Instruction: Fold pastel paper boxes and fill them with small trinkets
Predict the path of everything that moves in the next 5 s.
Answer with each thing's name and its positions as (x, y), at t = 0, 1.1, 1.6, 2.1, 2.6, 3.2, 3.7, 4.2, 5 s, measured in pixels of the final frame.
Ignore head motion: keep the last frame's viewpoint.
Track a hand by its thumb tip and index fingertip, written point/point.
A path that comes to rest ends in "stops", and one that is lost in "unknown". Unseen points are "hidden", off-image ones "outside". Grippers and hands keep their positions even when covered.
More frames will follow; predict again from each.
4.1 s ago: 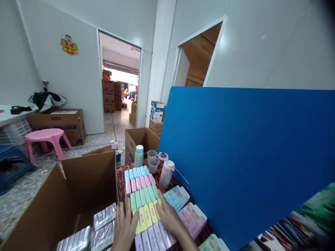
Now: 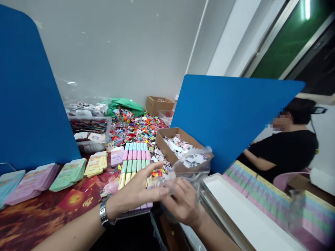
clear plastic bag: (184, 171) (165, 166) (145, 128) (126, 119) (130, 129) (123, 118) (127, 126) (117, 78) (128, 121)
left hand: (166, 191)/(164, 162) (135, 150)/(134, 150) (125, 107)/(123, 103) (101, 113)/(100, 105) (108, 137)/(125, 131) (110, 140)/(123, 121) (109, 141)/(117, 123) (108, 104)/(97, 76) (116, 135)/(119, 128)
right hand: (165, 192)/(159, 191) (164, 128)/(162, 128) (165, 127)/(154, 126) (135, 143)/(113, 136) (150, 121)/(140, 111) (137, 126)/(132, 125) (148, 127)/(143, 127) (150, 102)/(146, 88) (149, 129)/(145, 124)

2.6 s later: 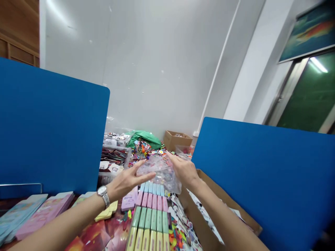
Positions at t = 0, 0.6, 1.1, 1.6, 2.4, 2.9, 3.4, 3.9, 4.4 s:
clear plastic bag: (159, 172) (154, 159) (153, 166) (161, 130) (157, 162) (152, 164) (153, 163) (153, 164) (156, 161)
left hand: (133, 175)/(150, 170) (133, 178)/(150, 160) (132, 179)/(144, 161) (144, 145)/(143, 125) (141, 174)/(145, 167) (138, 172)/(139, 173) (126, 175)/(138, 164) (130, 178)/(142, 157) (131, 180)/(148, 159)
right hand: (175, 163)/(166, 151) (163, 168)/(158, 165) (171, 168)/(166, 167) (179, 146)/(177, 134) (173, 172)/(169, 165) (165, 166)/(165, 165) (173, 164)/(171, 161) (168, 177)/(165, 168) (165, 174)/(162, 170)

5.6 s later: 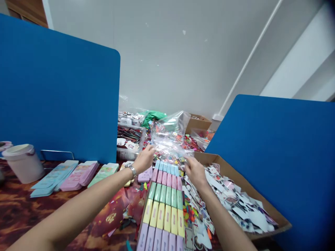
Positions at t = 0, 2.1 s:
white display tray of pastel boxes: (164, 205) (166, 183)
clear plastic bag: (170, 138) (167, 150)
left hand: (153, 152)/(161, 145) (157, 162)/(161, 159)
right hand: (188, 160)/(182, 153) (176, 169)/(172, 164)

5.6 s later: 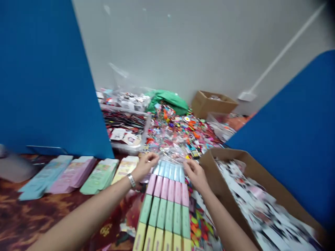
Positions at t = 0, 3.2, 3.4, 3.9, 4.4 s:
white display tray of pastel boxes: (165, 213) (205, 193) (210, 168) hidden outside
clear plastic bag: (170, 148) (210, 184) (207, 169) hidden (257, 220)
left hand: (162, 158)/(159, 161) (196, 151)/(193, 153) (203, 124)/(200, 130) unknown

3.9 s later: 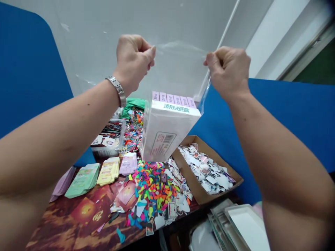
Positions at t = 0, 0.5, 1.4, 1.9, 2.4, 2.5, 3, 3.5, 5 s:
white display tray of pastel boxes: (167, 127) (158, 151) (158, 151) (158, 151) (158, 151) (159, 151) (160, 154) (160, 155) (156, 155)
clear plastic bag: (172, 105) (160, 137) (159, 139) (161, 140) (161, 140) (161, 143) (162, 146) (162, 148) (155, 153)
left hand: (158, 48)/(155, 58) (148, 76)/(146, 93) (150, 84)/(149, 90) (149, 78)/(147, 88) (146, 94)/(150, 84) (153, 120)/(161, 107) (159, 143)/(165, 128) (161, 130)/(156, 133) (155, 140)/(162, 131)
right hand: (210, 51)/(203, 67) (183, 84)/(181, 80) (156, 77)/(156, 85) unknown

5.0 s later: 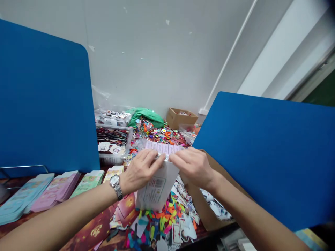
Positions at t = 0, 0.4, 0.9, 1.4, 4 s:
white display tray of pastel boxes: (159, 176) (157, 175) (158, 174) (159, 169) hidden
clear plastic bag: (159, 176) (158, 175) (158, 173) (159, 169) hidden
left hand: (159, 164)/(166, 156) (161, 165)/(160, 157) (146, 163)/(152, 164) (153, 175)/(151, 174) unknown
right hand: (172, 159)/(172, 162) (168, 171)/(165, 170) (170, 169)/(166, 169) (167, 163)/(165, 164) unknown

